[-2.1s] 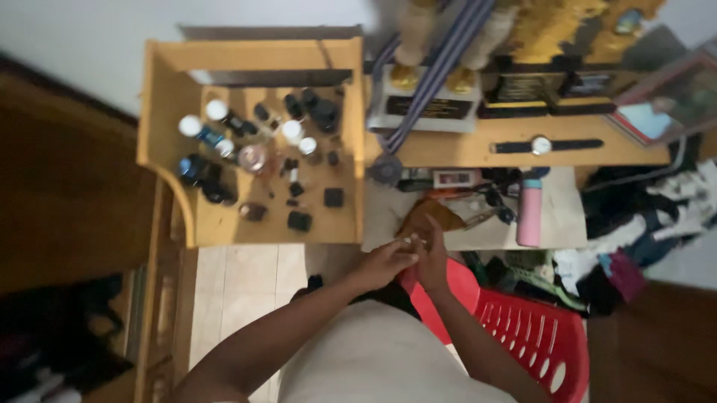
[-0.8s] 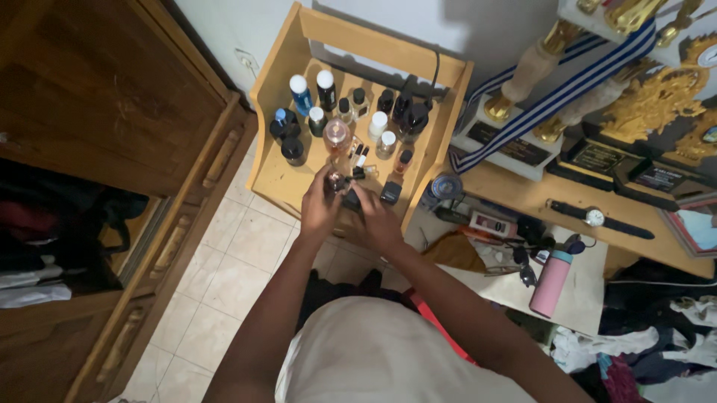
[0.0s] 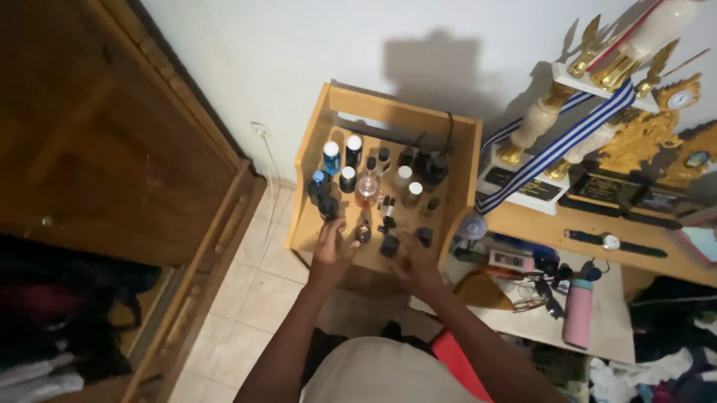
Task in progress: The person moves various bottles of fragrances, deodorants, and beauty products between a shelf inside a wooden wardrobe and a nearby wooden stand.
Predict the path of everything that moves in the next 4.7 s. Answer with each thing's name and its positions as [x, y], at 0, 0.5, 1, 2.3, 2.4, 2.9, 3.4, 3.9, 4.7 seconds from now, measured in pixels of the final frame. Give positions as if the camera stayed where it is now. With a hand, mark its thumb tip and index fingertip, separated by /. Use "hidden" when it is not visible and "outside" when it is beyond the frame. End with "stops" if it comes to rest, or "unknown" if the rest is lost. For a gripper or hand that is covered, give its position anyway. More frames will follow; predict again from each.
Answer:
wide black perfume bottle: [435, 169] [435, 169] [435, 169] [442, 168] [442, 167] [433, 157] [203, 230] outside outside
left hand: [356, 243]/[343, 217] [298, 238]/[299, 215] [295, 240]/[299, 227] [383, 183]/[383, 160] [389, 185]/[389, 161] [379, 195]/[372, 168] [234, 257]/[195, 229] outside outside
right hand: [393, 265]/[398, 231] [377, 222]/[390, 197] [409, 239]/[429, 222] [425, 184]/[436, 138] [429, 188]/[436, 137] [427, 171]/[424, 127] [199, 248]/[166, 187] outside outside

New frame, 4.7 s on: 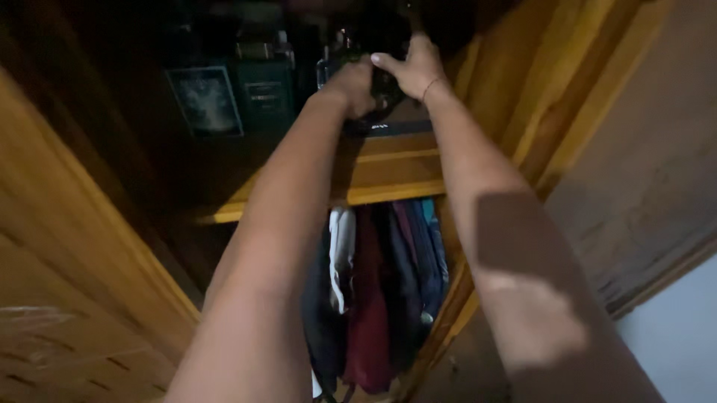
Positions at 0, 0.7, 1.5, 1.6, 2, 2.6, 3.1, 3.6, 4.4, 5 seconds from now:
wide black perfume bottle: [384, 85] [391, 89] [413, 90] [413, 90] hidden hidden hidden hidden hidden hidden
left hand: [379, 102]/[372, 56] [396, 129]/[375, 92] [409, 136]/[408, 111] [437, 173]/[440, 137] outside outside outside outside outside outside
right hand: [374, 55]/[404, 17] [388, 84]/[416, 65] [431, 94]/[456, 55] [452, 138]/[460, 103] outside outside unknown

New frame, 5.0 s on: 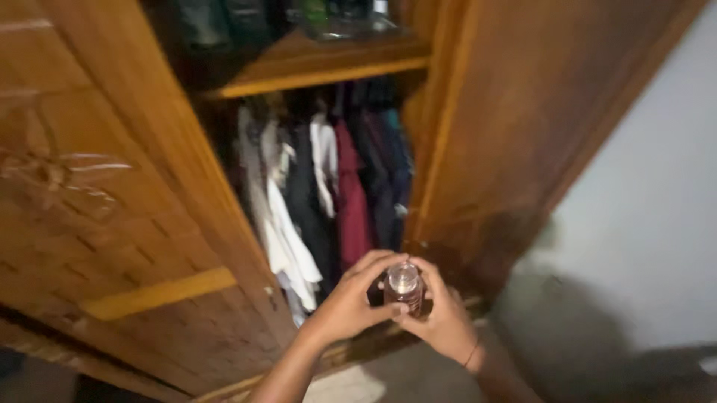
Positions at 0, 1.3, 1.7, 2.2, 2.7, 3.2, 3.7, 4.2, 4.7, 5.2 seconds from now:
round pink perfume bottle with clear cap: [403, 287] [354, 20] [352, 19] [345, 15] [346, 32] [351, 37] [352, 38] hidden hidden hidden
left hand: [403, 310]/[406, 254] [342, 53]/outside [346, 52]/[328, 3] [338, 50]/[339, 44] [334, 65]/[339, 53] [343, 65]/[343, 58] [333, 75]/[336, 70] [413, 152]/[411, 133] outside/[654, 381] outside
right hand: [397, 309]/[411, 262] [353, 30]/[360, 2] [348, 32]/outside [356, 46]/[354, 40] [353, 70]/[351, 43] [361, 80]/[356, 69] [360, 77]/[353, 65] [422, 143]/[413, 126] outside outside

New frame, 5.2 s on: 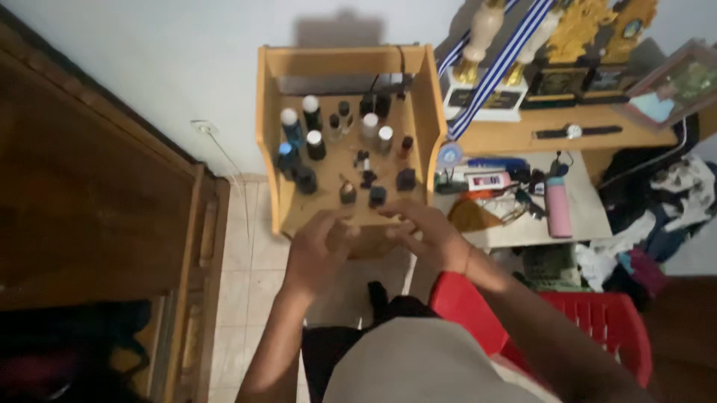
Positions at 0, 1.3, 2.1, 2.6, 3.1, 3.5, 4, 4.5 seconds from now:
dark perfume bottle with blue cap: [288, 158] [288, 158] [288, 158] [288, 158] [288, 158] [288, 158] [289, 153] [226, 209]
left hand: [353, 232]/[346, 217] [369, 194]/[354, 180] [370, 171]/[354, 158] [415, 172]/[410, 154] [391, 157]/[387, 141] [290, 152]/[292, 146] [296, 181]/[283, 172] [254, 231]/[215, 223]
right hand: [389, 236]/[382, 212] [415, 187]/[410, 154] [394, 204]/[384, 174] [385, 168]/[381, 137] [357, 172]/[352, 147] [296, 162]/[286, 124] [290, 168]/[286, 137] [219, 228]/[196, 181]

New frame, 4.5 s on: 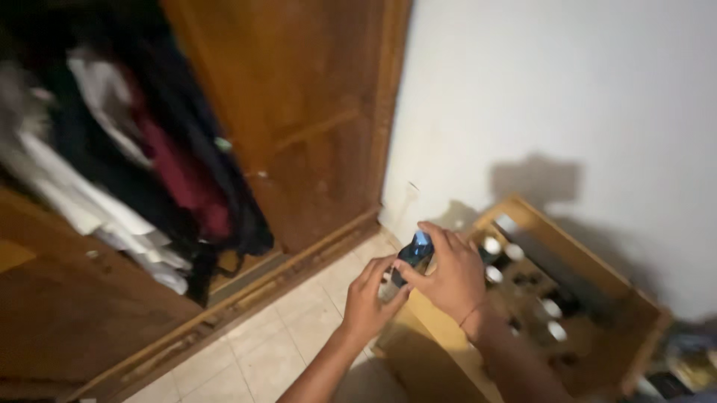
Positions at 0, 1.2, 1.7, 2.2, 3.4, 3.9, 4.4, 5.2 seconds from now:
dark perfume bottle with blue cap: [413, 256] outside outside outside outside outside outside hidden
left hand: [408, 287]/[396, 255] outside unknown
right hand: [398, 263]/[421, 223] outside outside outside outside outside outside [425, 233]/[448, 211]

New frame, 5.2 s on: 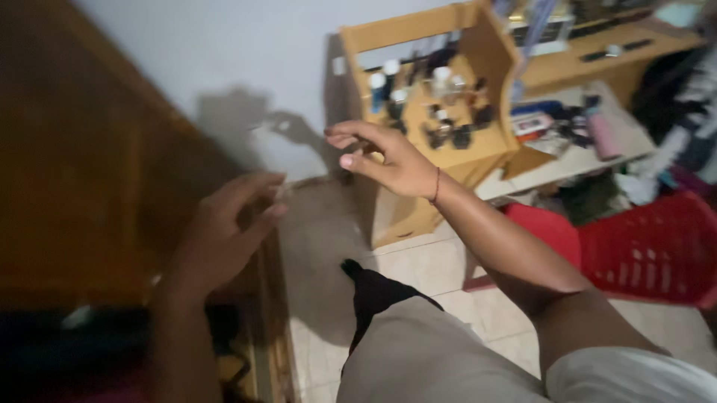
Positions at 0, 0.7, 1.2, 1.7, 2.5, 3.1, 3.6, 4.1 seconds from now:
slim dark purple perfume bottle: hidden [464, 51] [454, 69] [483, 66] [250, 321] outside hidden hidden
left hand: [282, 208]/[278, 178] [459, 93]/[450, 80] [463, 85]/[458, 69] [470, 119]/[452, 94] [299, 327]/[253, 329] outside outside outside
right hand: [347, 161]/[335, 131] [467, 53]/[463, 25] [450, 80]/[450, 71] [494, 69]/[468, 46] [270, 330]/[182, 315] outside outside outside

